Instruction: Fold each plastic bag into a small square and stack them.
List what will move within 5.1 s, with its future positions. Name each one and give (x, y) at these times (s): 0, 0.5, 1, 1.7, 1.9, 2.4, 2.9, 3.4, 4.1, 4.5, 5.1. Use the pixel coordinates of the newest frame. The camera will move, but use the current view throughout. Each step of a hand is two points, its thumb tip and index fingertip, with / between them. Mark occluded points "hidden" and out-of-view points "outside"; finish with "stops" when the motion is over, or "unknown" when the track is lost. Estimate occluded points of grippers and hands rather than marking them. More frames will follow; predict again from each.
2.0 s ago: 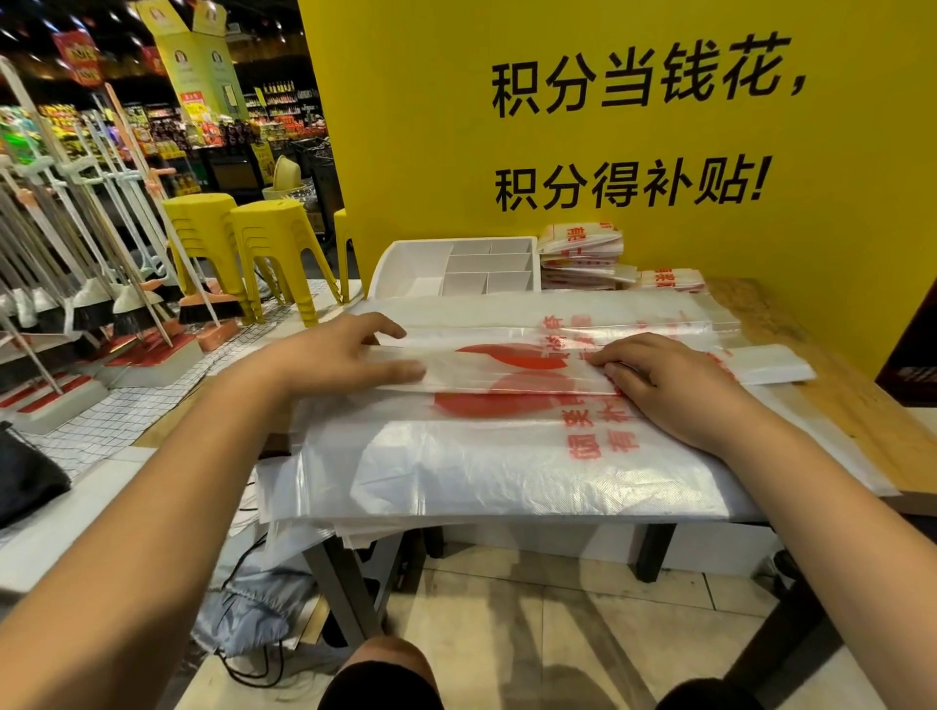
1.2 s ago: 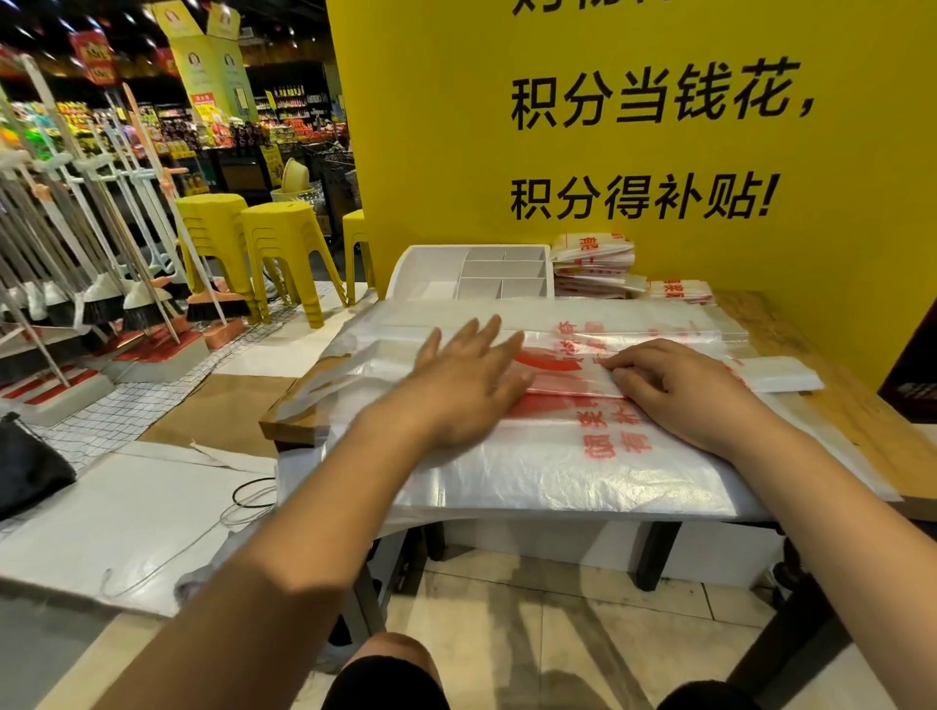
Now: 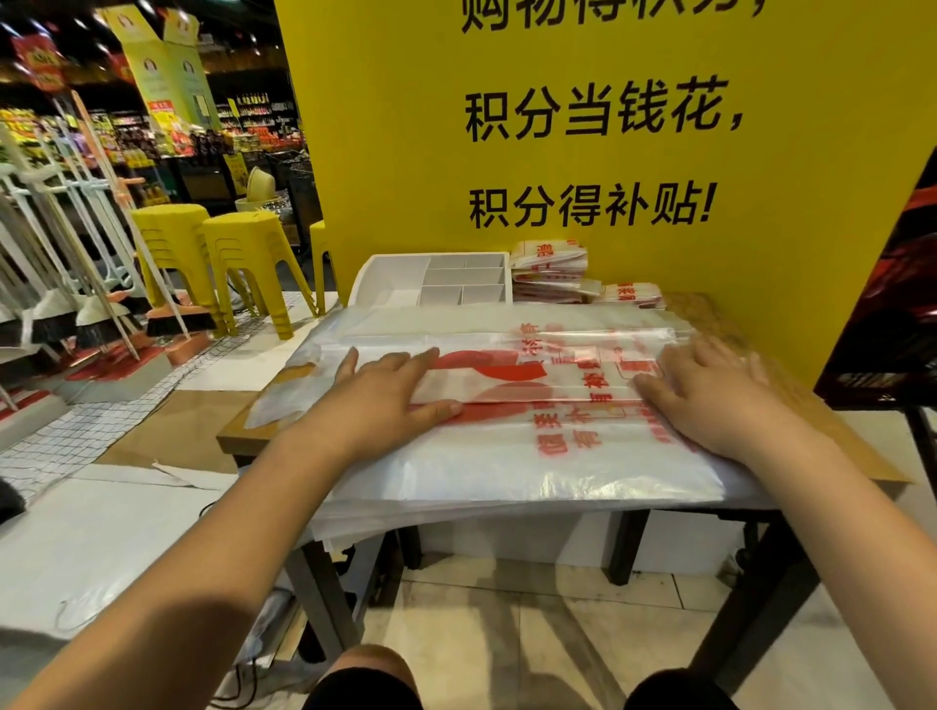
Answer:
translucent plastic bag with red print: (521, 382) (512, 361) (474, 417) (509, 485) (508, 463) (510, 449) (507, 447) (510, 448) (512, 452) (496, 447) (501, 438)
left hand: (459, 399)/(446, 349) (442, 376)/(458, 345) (463, 462)/(468, 430) (493, 520)/(503, 522) (494, 586)/(510, 575) (515, 562)/(494, 555) (504, 543)/(500, 541) (496, 535)/(505, 533) (480, 594)/(492, 515) (449, 501)/(465, 481) (467, 500)/(479, 483)
right hand: (630, 378)/(655, 346) (635, 302)/(635, 314) (530, 333)/(497, 321) (554, 623)/(528, 597) (547, 584)/(539, 595) (537, 531)/(549, 586) (540, 560)/(553, 507) (537, 550)/(565, 486) (552, 546)/(571, 482) (523, 586)/(577, 466) (561, 520)/(520, 483)

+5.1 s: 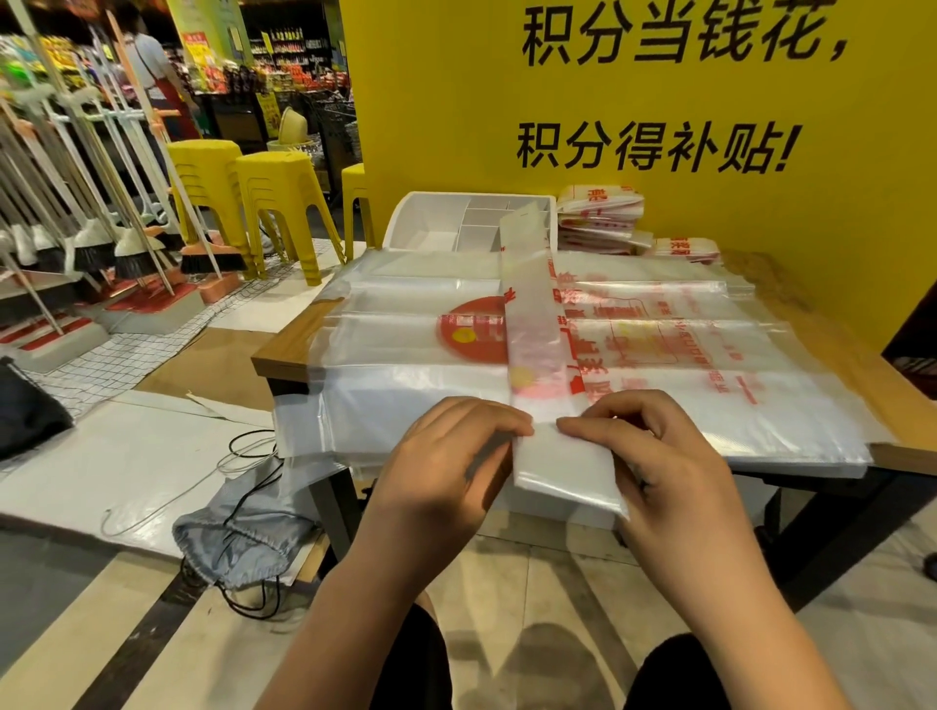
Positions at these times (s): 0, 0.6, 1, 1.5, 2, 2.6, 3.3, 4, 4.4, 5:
translucent plastic bag with red print: (545, 378) (546, 348) (532, 349) (528, 352) (535, 352) (534, 350) (537, 354) (548, 367) (547, 324) (552, 317)
left hand: (505, 437)/(518, 422) (518, 412)/(521, 403) (519, 403)/(531, 379) (534, 404)/(527, 385) (532, 430)/(528, 358) (521, 416)/(519, 366) (509, 418)/(526, 363) (510, 400)/(528, 364) (510, 364)/(505, 375) (527, 344)/(523, 297)
right hand: (601, 467)/(561, 425) (570, 403)/(567, 385) (565, 389)/(572, 332) (548, 403)/(536, 364) (546, 437)/(541, 361) (556, 421)/(546, 362) (559, 448)/(544, 368) (585, 412)/(561, 382) (562, 361)/(564, 358) (558, 327)/(601, 263)

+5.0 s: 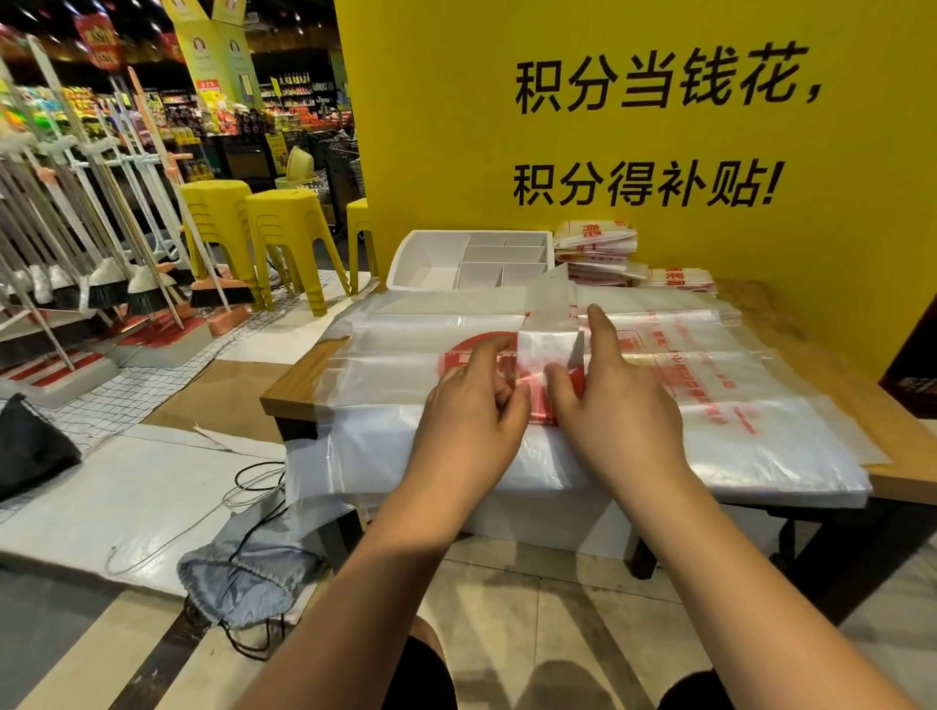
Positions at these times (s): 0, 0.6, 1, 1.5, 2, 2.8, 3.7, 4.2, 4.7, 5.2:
translucent plastic bag with red print: (549, 354) (546, 356) (544, 360) (544, 357) (558, 385) (557, 364) (554, 374) (562, 386) (568, 382) (586, 368)
left hand: (526, 381)/(521, 336) (533, 387)/(536, 378) (543, 394)/(537, 361) (551, 402)/(540, 361) (527, 415)/(544, 388) (532, 375)/(528, 344) (538, 384)/(540, 365) (555, 399)/(548, 358) (564, 411)/(553, 352) (563, 385)/(560, 381)
right hand: (556, 364)/(595, 301) (561, 373)/(566, 344) (561, 394)/(550, 351) (558, 393)/(549, 350) (584, 418)/(562, 388) (568, 377)/(584, 313) (568, 380)/(561, 338) (568, 399)/(561, 352) (566, 409)/(566, 352) (583, 388)/(574, 364)

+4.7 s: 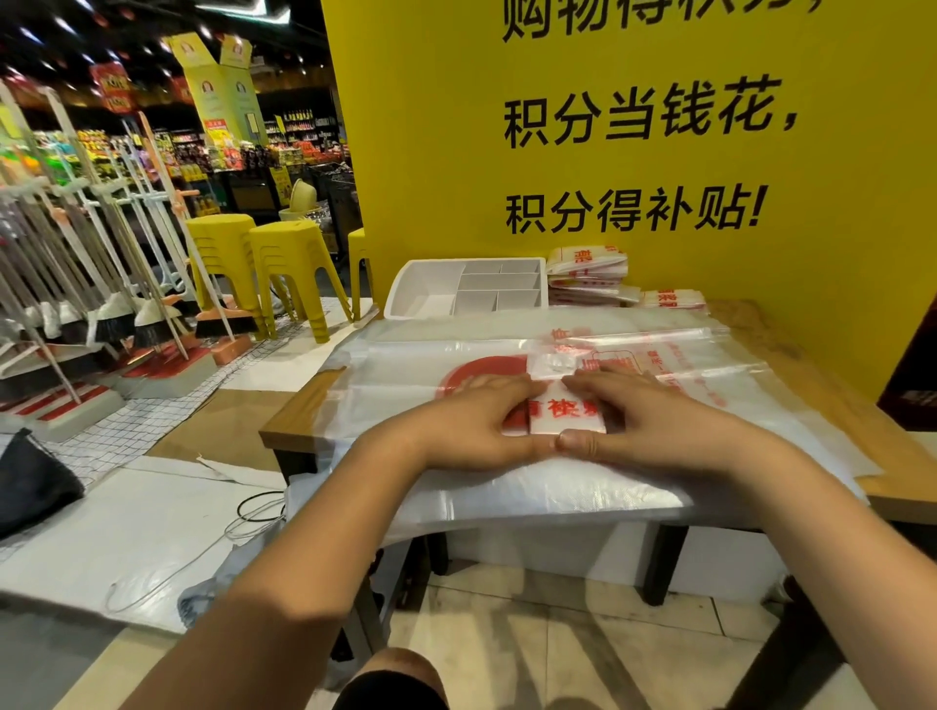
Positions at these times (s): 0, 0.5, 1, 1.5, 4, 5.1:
translucent plastic bag with red print: (562, 408) (577, 396) (566, 399) (561, 404) (701, 291) (659, 286)
translucent plastic bag with red print: (586, 363) (586, 363) (586, 363) (586, 363) (586, 363) (552, 388)
left hand: (558, 439)/(547, 379) (555, 413)/(553, 409) (550, 396)/(541, 365) (551, 402)/(560, 378) (589, 419)/(585, 382) (438, 441)/(468, 426)
right hand: (559, 437)/(560, 378) (575, 416)/(566, 391) (571, 396)/(584, 345) (570, 406)/(568, 379) (688, 279)/(695, 282) (617, 473)/(603, 428)

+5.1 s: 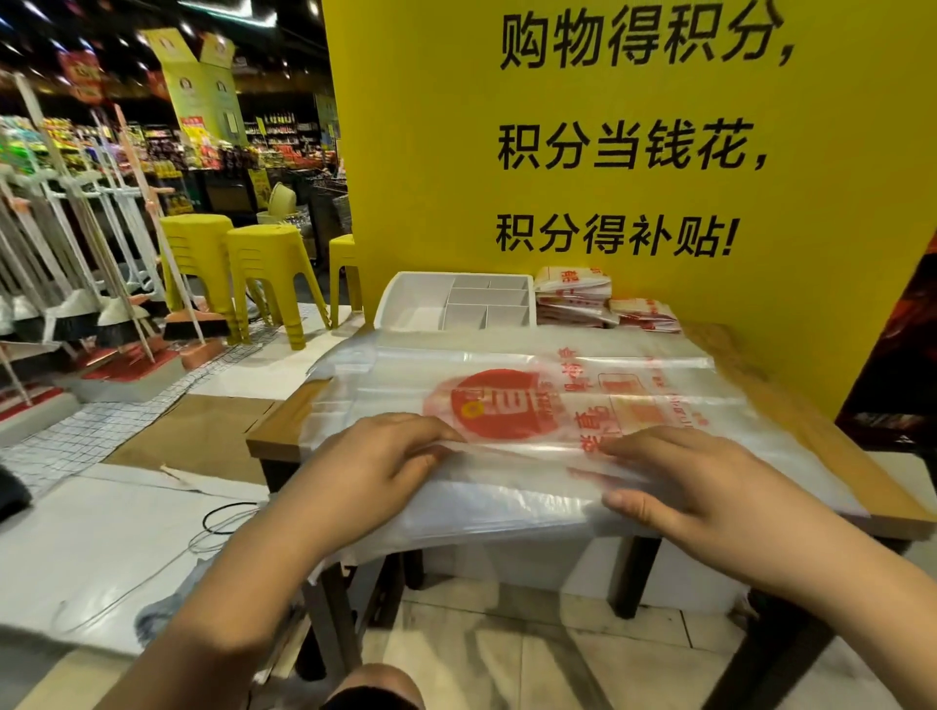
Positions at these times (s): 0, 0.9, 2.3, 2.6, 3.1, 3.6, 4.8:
translucent plastic bag with red print: (549, 403) (502, 355) (532, 402) (533, 399) (527, 396) (530, 390) (527, 401)
left hand: (434, 452)/(464, 437) (564, 479)/(539, 403) (451, 443)/(470, 437) (457, 415)/(471, 412) (375, 397)/(373, 369) (444, 404)/(454, 366) (436, 429)/(451, 422)
right hand: (610, 486)/(594, 442) (534, 304)/(505, 284) (658, 496)/(664, 434) (645, 449)/(646, 442) (664, 423)/(683, 407) (620, 411)/(614, 363) (598, 453)/(584, 425)

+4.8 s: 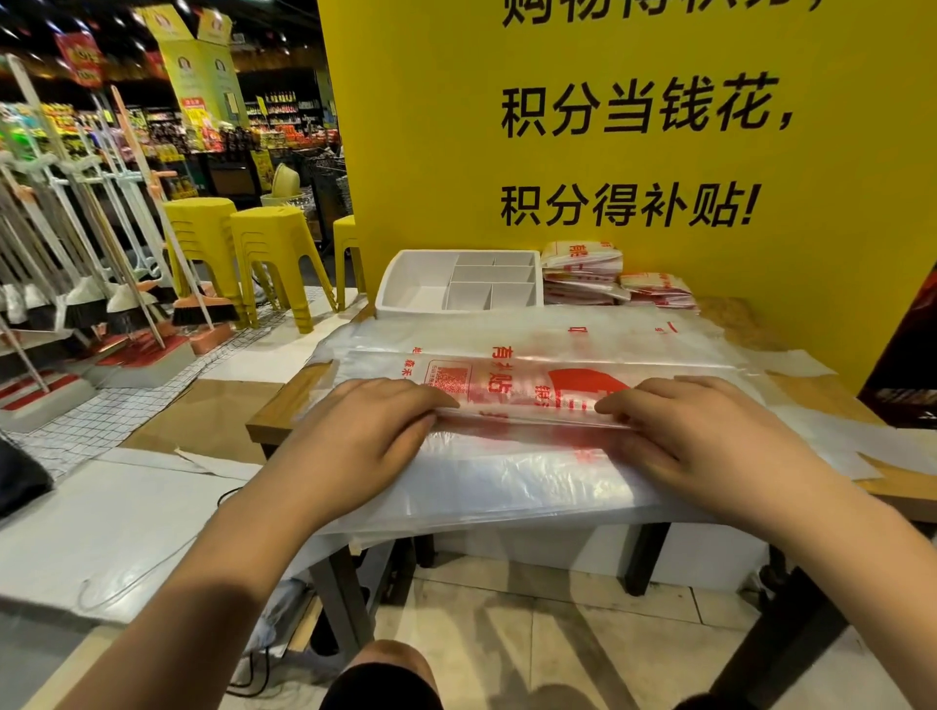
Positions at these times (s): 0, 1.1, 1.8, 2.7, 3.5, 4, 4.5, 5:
translucent plastic bag with red print: (534, 381) (535, 375) (543, 384) (544, 379) (541, 378) (554, 383) (557, 385) (552, 340)
left hand: (437, 412)/(454, 404) (492, 406)/(505, 372) (434, 412)/(433, 371) (454, 401)/(470, 401) (500, 386)/(521, 361) (477, 407)/(466, 364) (490, 402)/(502, 376) (483, 318)/(484, 264)
right hand: (608, 434)/(594, 406) (531, 405)/(516, 373) (667, 420)/(662, 378) (615, 416)/(617, 419) (568, 390)/(550, 358) (649, 396)/(651, 364) (613, 409)/(606, 357) (597, 339)/(604, 344)

